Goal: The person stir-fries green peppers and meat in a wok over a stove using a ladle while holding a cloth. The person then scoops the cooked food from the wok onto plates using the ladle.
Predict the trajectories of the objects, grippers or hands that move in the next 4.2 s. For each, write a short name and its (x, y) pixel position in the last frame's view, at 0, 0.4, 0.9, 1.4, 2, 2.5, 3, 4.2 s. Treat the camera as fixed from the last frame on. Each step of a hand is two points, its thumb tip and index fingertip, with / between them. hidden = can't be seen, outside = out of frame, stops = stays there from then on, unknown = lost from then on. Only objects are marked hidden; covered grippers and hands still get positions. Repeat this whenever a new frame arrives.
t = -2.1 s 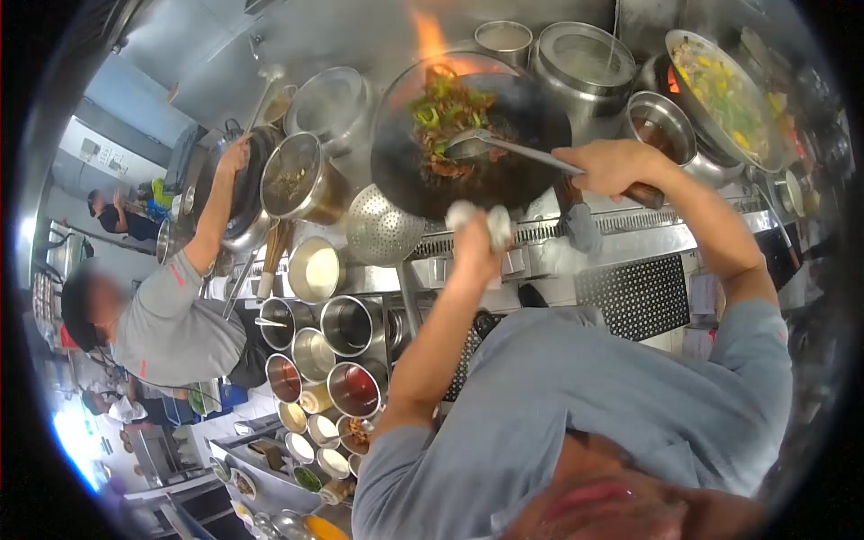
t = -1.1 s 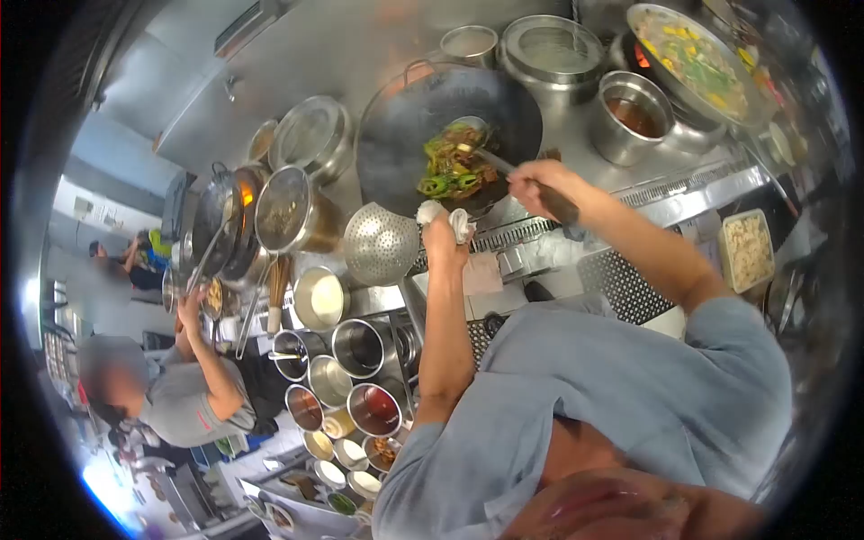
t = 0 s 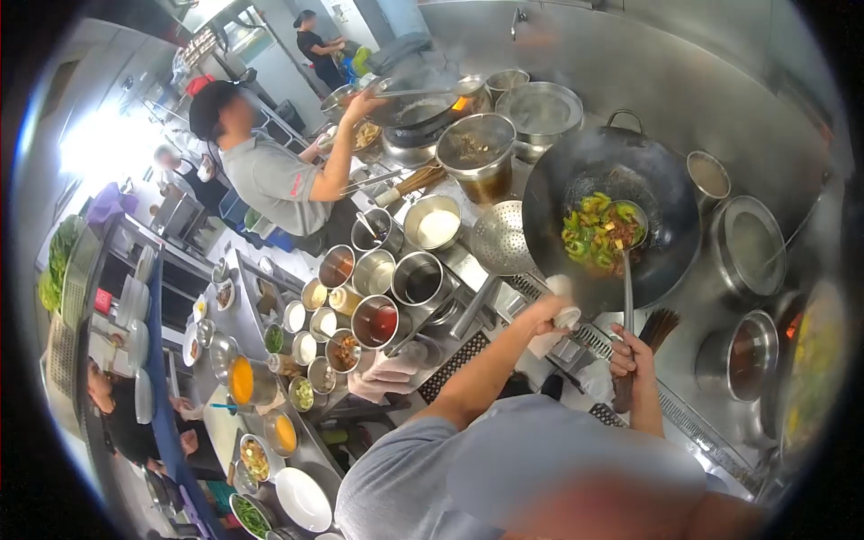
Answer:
black wok: (612, 219) (578, 266) (425, 414) (419, 425) (428, 426) (414, 420) (413, 414) (361, 384)
long metal ladle: (628, 286) (616, 320) (504, 398) (443, 367) (447, 375) (464, 400) (474, 404) (355, 351)
white cloth: (563, 301) (533, 341) (491, 493) (518, 472) (525, 465) (492, 454) (490, 446) (442, 419)
stir-fried green peppers and meat: (599, 232) (559, 283) (436, 457) (405, 438) (415, 437) (415, 453) (420, 449) (319, 380)
left hand: (575, 301)/(576, 302) (542, 344)/(548, 339) (495, 509)/(490, 499) (524, 465)/(515, 457) (531, 458)/(524, 452) (495, 447)/(486, 443) (492, 439)/(484, 438) (446, 410)/(442, 408)
right hand: (631, 331)/(616, 328) (623, 368)/(622, 362) (565, 445)/(554, 442) (525, 357)/(515, 358) (512, 348)/(508, 354) (526, 373)/(523, 370) (529, 375)/(528, 376) (399, 325)/(397, 323)

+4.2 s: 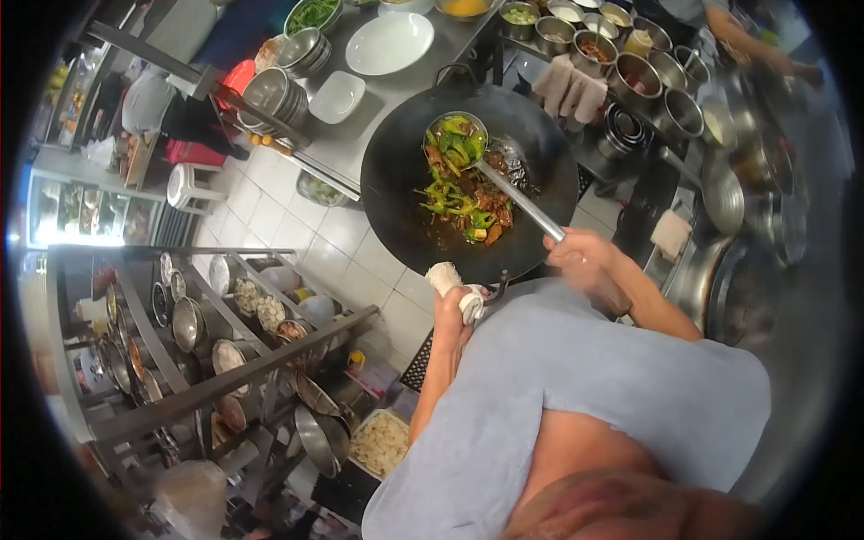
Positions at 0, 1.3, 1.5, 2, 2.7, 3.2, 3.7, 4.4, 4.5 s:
black wok: (468, 184) (474, 165) (463, 181) (439, 190) (451, 184) (453, 175) (458, 180) stops
long metal ladle: (513, 194) (381, 86) (387, 84) (547, 221) (532, 238) (507, 236) (527, 213) (461, 218) (454, 206)
white cloth: (455, 289) (467, 260) (441, 266) (405, 279) (413, 270) stops
stir-fried green peppers and meat: (463, 182) (474, 168) (463, 185) (438, 196) (449, 186) (440, 184) (448, 183) (419, 188) (417, 191)
left hand: (466, 295)/(467, 281) (474, 261)/(474, 249) (448, 270)/(449, 256) (412, 282)/(421, 272) (421, 273)/(425, 261) (424, 267)/(428, 253) (420, 274)/(431, 265) (426, 269)/(432, 256) (425, 271)/(431, 257)
right hand: (557, 251)/(558, 249) (421, 103)/(419, 97) (423, 122)/(424, 118) (553, 294)/(557, 291) (544, 308)/(546, 305) (521, 300)/(525, 297) (532, 275)/(533, 275) (490, 263)/(486, 260) (481, 253)/(476, 251)

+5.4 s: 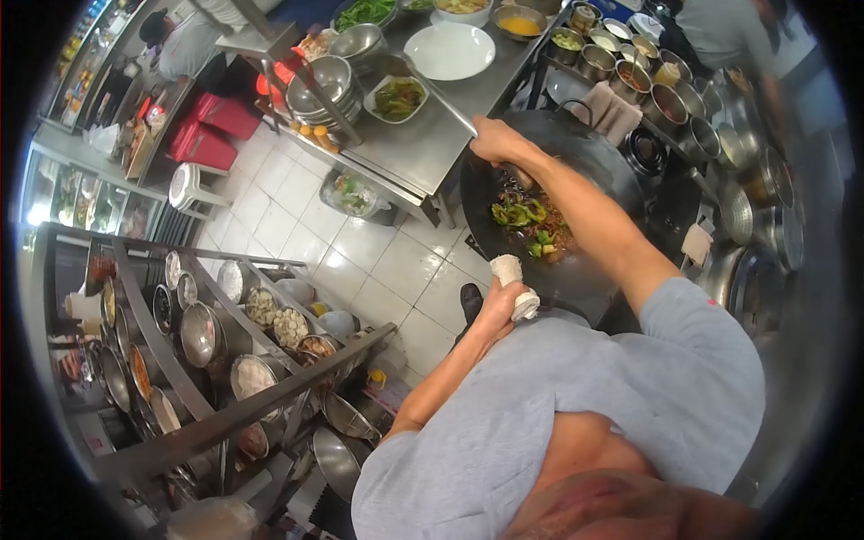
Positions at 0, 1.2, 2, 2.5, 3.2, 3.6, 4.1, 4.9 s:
black wok: (553, 209) (539, 184) (533, 191) (536, 207) (546, 187) (550, 169) (548, 186) (544, 168)
long metal ladle: (445, 105) (605, 251) (554, 163) (516, 139) (629, 264) (555, 252) (586, 245) (613, 252)
white cloth: (514, 285) (493, 266) (498, 270) (497, 285) (499, 261) (519, 234) (491, 257) (502, 257)
stir-fried green peppers and meat: (531, 220) (523, 206) (527, 211) (529, 229) (530, 218) (511, 168) (543, 180) (592, 182)
left hand: (524, 289)/(524, 275) (506, 269)/(507, 259) (509, 275)/(509, 262) (507, 291)/(505, 275) (509, 265)/(508, 252) (529, 239)/(511, 219) (496, 260)/(503, 260) (513, 262)/(504, 240)
right hand: (481, 143)/(482, 139) (616, 322)/(618, 315) (568, 222)/(566, 216) (542, 202)/(542, 198) (628, 334)/(630, 328) (577, 314)/(577, 313) (598, 305)/(604, 305) (602, 301)/(608, 299)

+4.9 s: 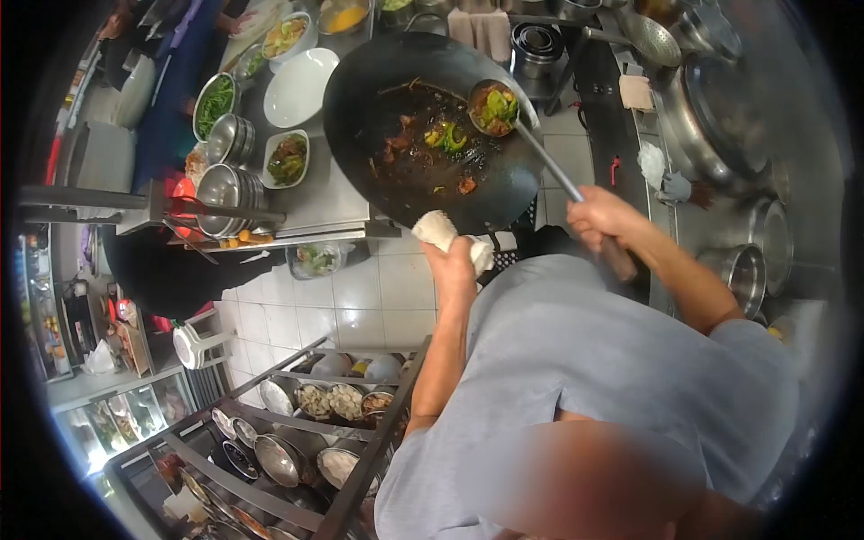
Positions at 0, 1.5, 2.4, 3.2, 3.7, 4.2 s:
black wok: (432, 134) (491, 102) (489, 113) (453, 113) (447, 123) (460, 110)
long metal ladle: (548, 163) (368, 58) (346, 62) (504, 140) (554, 166) (547, 122)
white cloth: (451, 238) (490, 188) (484, 192) (462, 195) (461, 203) (449, 190)
stir-fried green peppers and meat: (489, 111) (305, 85) (311, 95) stops
left hand: (462, 236)/(444, 220) (498, 183)/(488, 179) (494, 188)/(478, 179) (472, 191)/(459, 182) (469, 202)/(450, 190) (463, 186)/(448, 178)
right hand: (569, 215)/(574, 209) (403, 66)/(400, 63) (395, 58)/(385, 57) (544, 185)/(544, 180) (588, 216)/(589, 211) (591, 166)/(590, 163)

